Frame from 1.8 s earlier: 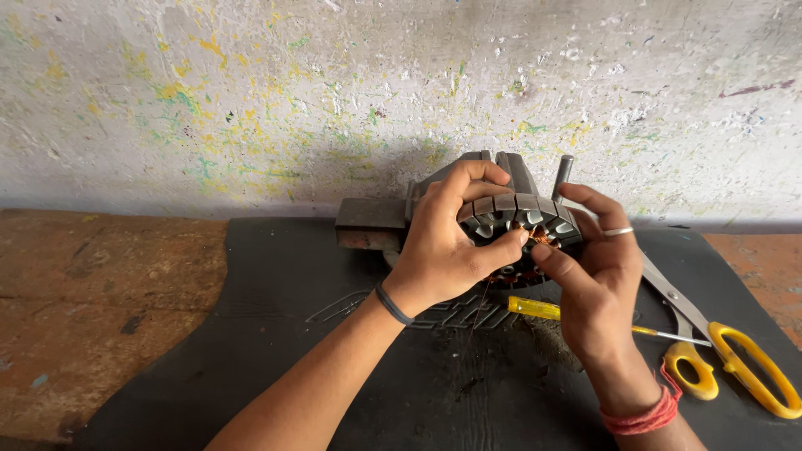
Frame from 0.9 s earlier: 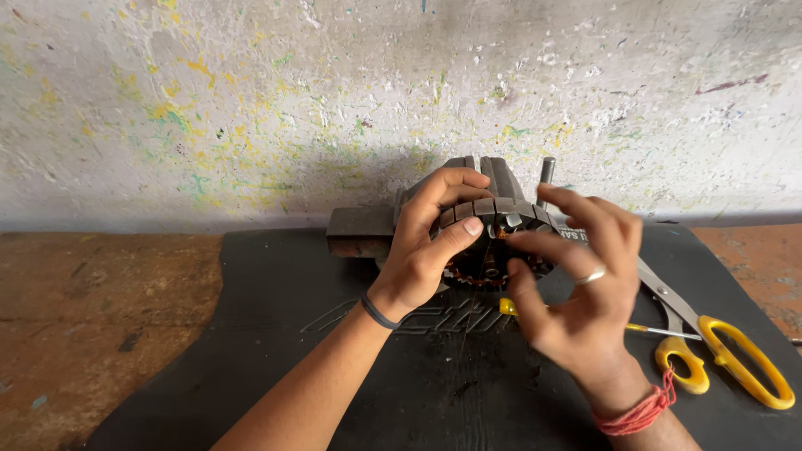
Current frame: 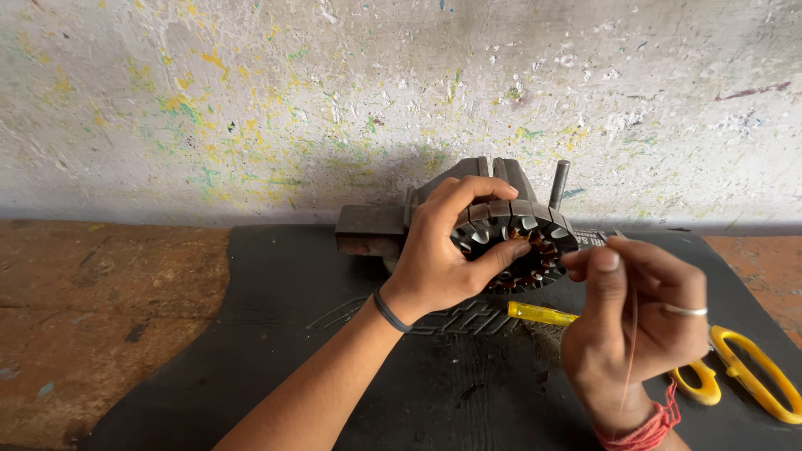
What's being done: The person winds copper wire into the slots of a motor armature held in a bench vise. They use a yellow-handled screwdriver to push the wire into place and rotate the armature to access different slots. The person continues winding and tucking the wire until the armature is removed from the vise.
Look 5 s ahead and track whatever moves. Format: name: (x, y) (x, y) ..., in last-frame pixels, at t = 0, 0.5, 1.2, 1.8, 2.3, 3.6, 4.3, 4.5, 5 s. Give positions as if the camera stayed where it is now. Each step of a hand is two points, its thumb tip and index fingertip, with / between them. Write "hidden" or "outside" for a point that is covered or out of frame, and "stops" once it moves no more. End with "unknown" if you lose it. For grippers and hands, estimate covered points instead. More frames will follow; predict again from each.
thin copper wire: (630, 326) (591, 354) (571, 267) (663, 366) (644, 340) (652, 365) (648, 366) (597, 269) (604, 293)
left hand: (524, 243)/(511, 194) (520, 243)/(548, 225) (537, 256)/(561, 218) (531, 237)/(535, 190) (507, 243)/(567, 223) (552, 253)/(590, 222) (535, 220)/(578, 239) (533, 225)/(585, 236) (520, 277)/(568, 287)
right hand: (614, 249)/(627, 242) (578, 238)/(603, 230) (589, 288)/(606, 283) (642, 304)/(626, 288) (618, 268)/(605, 245) (629, 317)/(606, 300) (626, 313)/(608, 298) (595, 284)/(617, 270) (528, 260)/(538, 245)

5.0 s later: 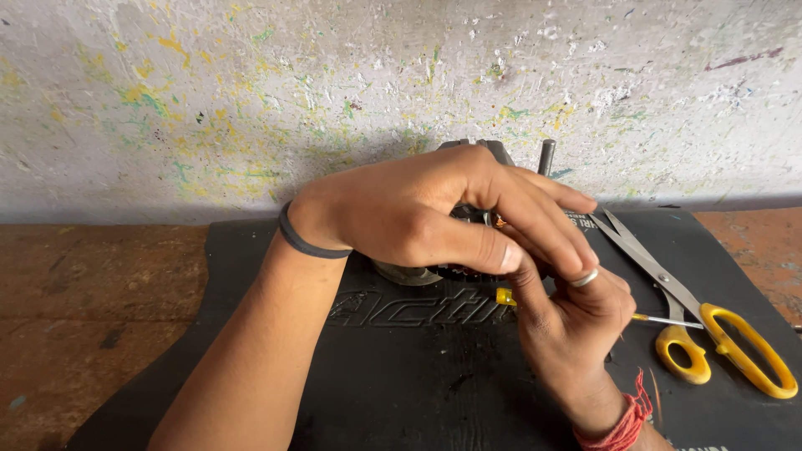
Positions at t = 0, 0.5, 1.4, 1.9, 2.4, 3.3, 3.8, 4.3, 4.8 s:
thin copper wire: (594, 281) (601, 303) (535, 263) (499, 242) (491, 244) (478, 252) (468, 263) (439, 332) (439, 332)
left hand: (502, 269)/(554, 277) (486, 209)/(556, 187) (469, 192)/(525, 191) (476, 195)/(531, 187) (468, 182)/(491, 192) (475, 212)/(494, 200) (502, 234)/(496, 206) (501, 231)/(520, 192) (495, 245)/(533, 191)
right hand: (514, 250)/(525, 233) (535, 237)/(534, 230) (598, 281)/(573, 257) (499, 264)/(489, 251) (503, 269)/(484, 264) (488, 279)/(462, 276) (429, 351)/(426, 360) (433, 389)/(425, 385) (593, 317)/(581, 276)

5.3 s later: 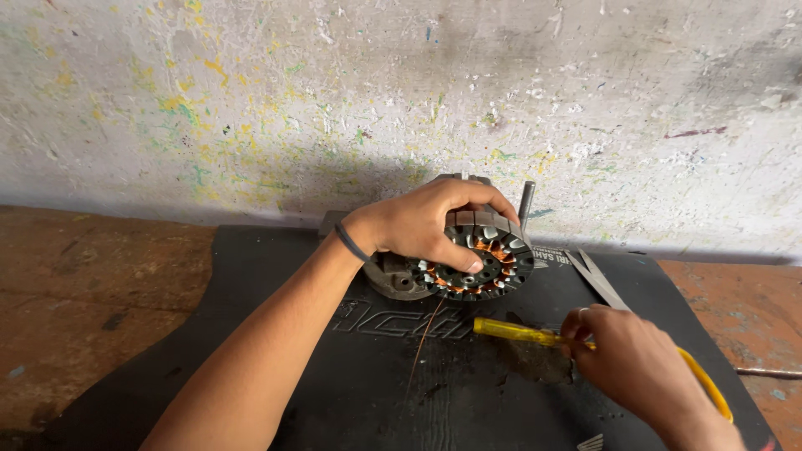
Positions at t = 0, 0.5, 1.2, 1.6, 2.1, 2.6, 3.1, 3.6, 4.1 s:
yellow-handled screwdriver: (549, 338) (664, 284) (578, 239) (584, 232) (593, 260) (629, 287) (565, 274) (540, 335) (521, 335)
left hand: (481, 272)/(516, 228) (463, 271)/(504, 233) (468, 271)/(503, 233) (469, 270)/(505, 232) (472, 269)/(504, 231) (480, 255)/(495, 229) (487, 255)/(480, 230) (479, 253)/(473, 234) (476, 253)/(444, 228)
right hand: (577, 348)/(569, 339) (709, 290)/(645, 300) (575, 246)/(607, 236) (558, 234)/(593, 235) (550, 251)/(577, 249) (614, 287)/(633, 277) (569, 299)/(577, 296) (546, 316)/(563, 320) (517, 269)/(551, 226)

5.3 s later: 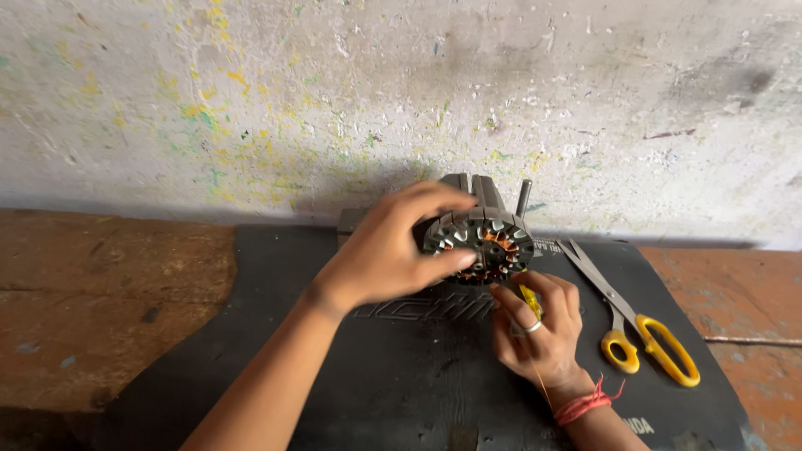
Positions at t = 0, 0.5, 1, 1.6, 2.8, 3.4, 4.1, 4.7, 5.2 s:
round slotted motor armature: (479, 247) (470, 247) (471, 274) (483, 256) (483, 252) stops
thin copper wire: (531, 363) (533, 347) (509, 367) (519, 345) (515, 347) (513, 331) (501, 255) (509, 239) (528, 232)
left hand: (463, 260)/(466, 209) (491, 246)/(512, 221) (494, 281)/(510, 254) (492, 258)/(521, 235) (505, 230)/(504, 221) (474, 222)/(480, 218) (490, 249)/(492, 218) (491, 248)/(491, 212) (490, 251)/(513, 223)
right hand: (506, 303)/(498, 285) (509, 295)/(506, 290) (532, 219)/(529, 221) (515, 257)/(524, 239) (565, 212)/(543, 215) (520, 240)/(526, 221) (506, 260)/(503, 249) (520, 216)/(529, 208) (536, 216)/(552, 216)

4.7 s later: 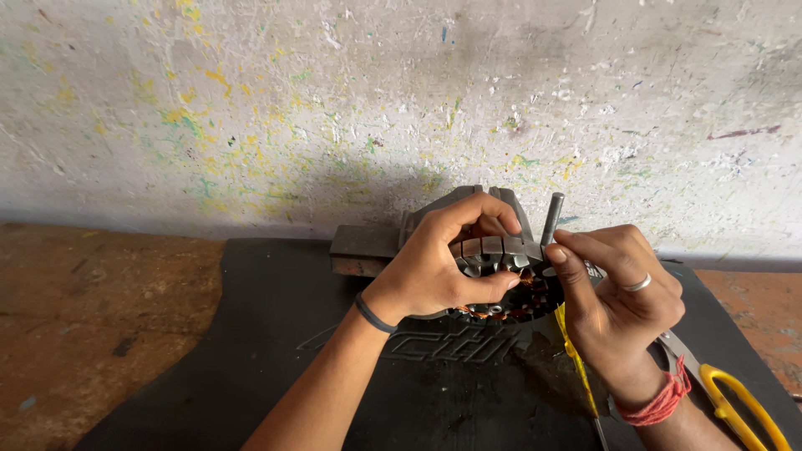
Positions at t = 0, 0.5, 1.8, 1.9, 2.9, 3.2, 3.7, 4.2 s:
thin copper wire: (539, 269) (565, 262) (551, 302) (535, 306) (499, 273) (500, 274) (495, 301) (495, 292)
left hand: (514, 285)/(514, 238) (513, 290)/(544, 255) (493, 274)/(516, 246) (487, 269)/(516, 241) (471, 268)/(523, 227) (461, 260)/(498, 239) (475, 241)/(499, 248) (500, 258)/(512, 233)
right hand: (554, 242)/(567, 233) (577, 244)/(601, 247) (528, 270)/(551, 265) (517, 275)/(531, 266) (506, 281)/(507, 262) (511, 283)/(512, 264) (500, 314)/(505, 307) (472, 376)/(488, 375)

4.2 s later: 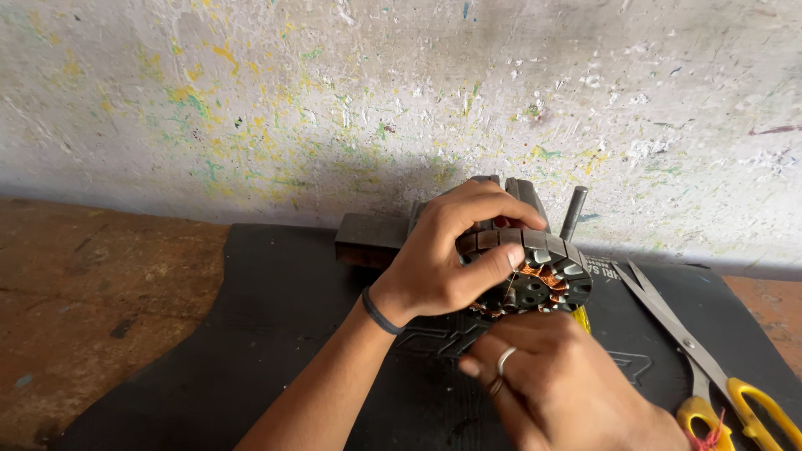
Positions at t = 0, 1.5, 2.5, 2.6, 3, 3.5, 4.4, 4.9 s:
round slotted motor armature: (523, 274) (517, 280) (517, 279) (517, 279) (515, 279) (517, 279) (500, 274) (510, 276)
thin copper wire: (506, 293) (476, 381) stops
left hand: (513, 257)/(527, 233) (544, 289)/(551, 241) (546, 258)/(546, 248) (545, 256)/(546, 249) (545, 255)/(541, 249) (539, 279)/(548, 248) (486, 185)/(487, 162) (521, 293)/(533, 246)
right hand: (478, 379)/(495, 379) (566, 216)/(566, 196) (595, 232)/(596, 193) (591, 231)/(595, 194) (583, 230)/(592, 191) (558, 200)/(568, 204) (527, 209)/(559, 204) (529, 234)/(563, 183)

